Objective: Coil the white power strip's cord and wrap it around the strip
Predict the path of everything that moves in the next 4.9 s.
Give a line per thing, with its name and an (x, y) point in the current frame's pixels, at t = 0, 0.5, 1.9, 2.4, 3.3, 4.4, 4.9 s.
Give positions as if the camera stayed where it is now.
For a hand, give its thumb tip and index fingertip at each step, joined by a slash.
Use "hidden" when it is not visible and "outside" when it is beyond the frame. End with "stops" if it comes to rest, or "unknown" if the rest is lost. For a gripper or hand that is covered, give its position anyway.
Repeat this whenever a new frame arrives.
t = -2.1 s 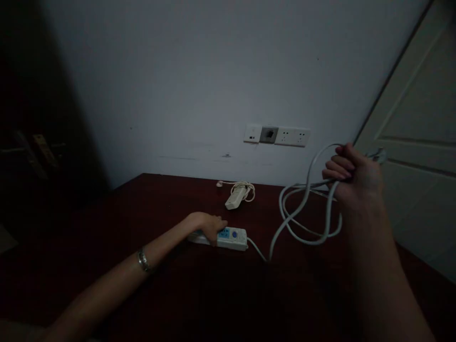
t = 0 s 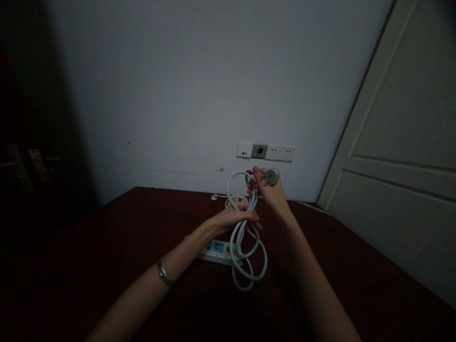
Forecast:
white power strip cord with plug: (247, 226) (236, 222) (224, 201) (261, 239) (225, 204) (247, 235) (228, 222)
left hand: (260, 219)/(255, 220) (239, 226)/(250, 225) (232, 185)/(233, 184) (270, 260)/(256, 252) (231, 190)/(228, 199) unknown
right hand: (251, 168)/(252, 178) (281, 158)/(268, 174) (271, 183)/(267, 191) (275, 173)/(275, 186) (235, 177)/(233, 192) (238, 195)/(236, 198) (227, 204)/(218, 202)

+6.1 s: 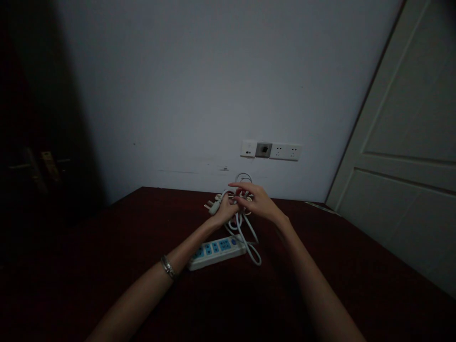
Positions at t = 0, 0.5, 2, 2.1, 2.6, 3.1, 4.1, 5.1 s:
white power strip cord with plug: (239, 211) (242, 219) (249, 212) (250, 210) (253, 211) (250, 221) (245, 216) (248, 210)
left hand: (244, 203)/(238, 195) (244, 208)/(242, 204) (253, 208)/(256, 204) (249, 203)/(253, 198) (252, 200)/(254, 210) (261, 214)/(255, 220) (254, 214)/(254, 204) (248, 219)/(251, 195)
right hand: (238, 199)/(228, 188) (235, 202)/(224, 201) (259, 179)/(257, 173) (262, 177)/(261, 172) (264, 177)/(266, 173) (251, 179)/(252, 175) (259, 175)/(257, 169) (274, 180)/(272, 177)

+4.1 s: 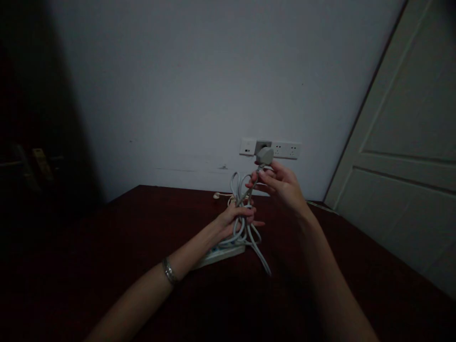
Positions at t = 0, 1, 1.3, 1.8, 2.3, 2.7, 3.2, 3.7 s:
left hand: (253, 213)/(253, 203) (246, 218)/(250, 194) (245, 222)/(253, 194) (243, 206)/(255, 199) (247, 192)/(253, 201) (245, 190)/(250, 197) stops
right hand: (258, 173)/(256, 167) (273, 179)/(271, 176) (270, 181)/(268, 177) (270, 178)/(269, 175) (275, 171)/(277, 168) (283, 159)/(289, 162) (255, 170)/(263, 173) (266, 167)/(273, 171)

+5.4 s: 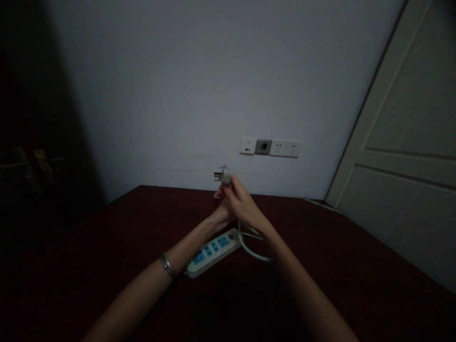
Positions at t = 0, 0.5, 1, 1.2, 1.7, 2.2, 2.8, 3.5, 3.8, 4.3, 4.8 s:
white power strip cord with plug: (244, 233) (241, 198) (235, 201) (236, 198) (235, 197) (237, 198) (241, 201) (236, 201) stops
left hand: (242, 202)/(243, 200) (240, 199)/(239, 188) (227, 185)/(236, 186) (232, 189)/(234, 182) (230, 184)/(233, 187) (236, 198)/(238, 192) (240, 193)/(236, 187) (233, 189)/(234, 189) (233, 189)/(233, 191) (238, 192)/(239, 196) (235, 191)/(239, 191)
right hand: (223, 187)/(219, 184) (258, 177)/(257, 174) (249, 178)/(248, 175) (254, 176)/(253, 173) (247, 184)/(248, 179) (238, 194)/(245, 178) (241, 191)/(246, 181) (243, 191)/(242, 181) (243, 189)/(237, 183) (239, 196)/(238, 189) (248, 194)/(233, 185)

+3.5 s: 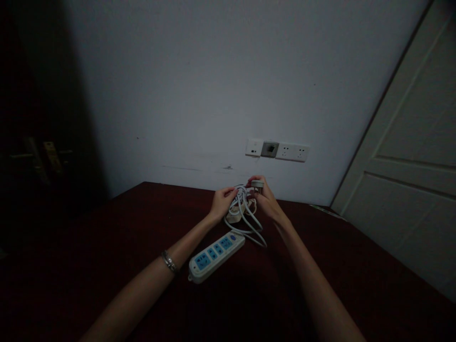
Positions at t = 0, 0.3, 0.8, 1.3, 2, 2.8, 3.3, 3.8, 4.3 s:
left hand: (240, 191)/(240, 190) (239, 191)/(239, 193) (244, 195)/(245, 199) (242, 193)/(246, 194) (246, 195)/(245, 196) (246, 199)/(245, 197) (242, 202)/(240, 200) (246, 198)/(244, 197) (246, 206)/(247, 199)
right hand: (250, 194)/(250, 184) (251, 192)/(245, 185) (246, 198)/(245, 192) (256, 197)/(241, 187) (255, 203)/(255, 195) (246, 197)/(254, 193) (244, 199)/(249, 194) (250, 199)/(252, 193) (249, 197)/(250, 193)

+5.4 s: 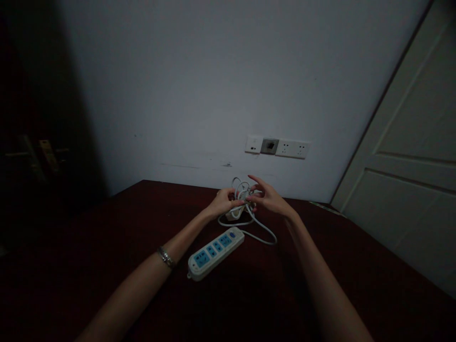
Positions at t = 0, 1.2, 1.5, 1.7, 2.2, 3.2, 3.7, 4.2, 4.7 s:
white power strip cord with plug: (243, 202) (245, 203) (246, 203) (245, 205) (241, 205) (240, 204) (241, 200) (236, 199) (234, 200)
left hand: (246, 204)/(243, 198) (241, 201)/(242, 198) (243, 199)/(244, 198) (240, 195)/(244, 200) (244, 202)/(245, 201) (237, 203)/(240, 198) (235, 205)/(235, 198) (233, 204)/(230, 200) (232, 208)/(230, 203)
right hand: (248, 198)/(248, 176) (245, 195)/(248, 190) (245, 194)/(249, 191) (246, 195)/(251, 192) (242, 197)/(248, 193) (237, 197)/(244, 194) (235, 210)/(234, 207) (237, 206)/(239, 202) (240, 205)/(238, 203)

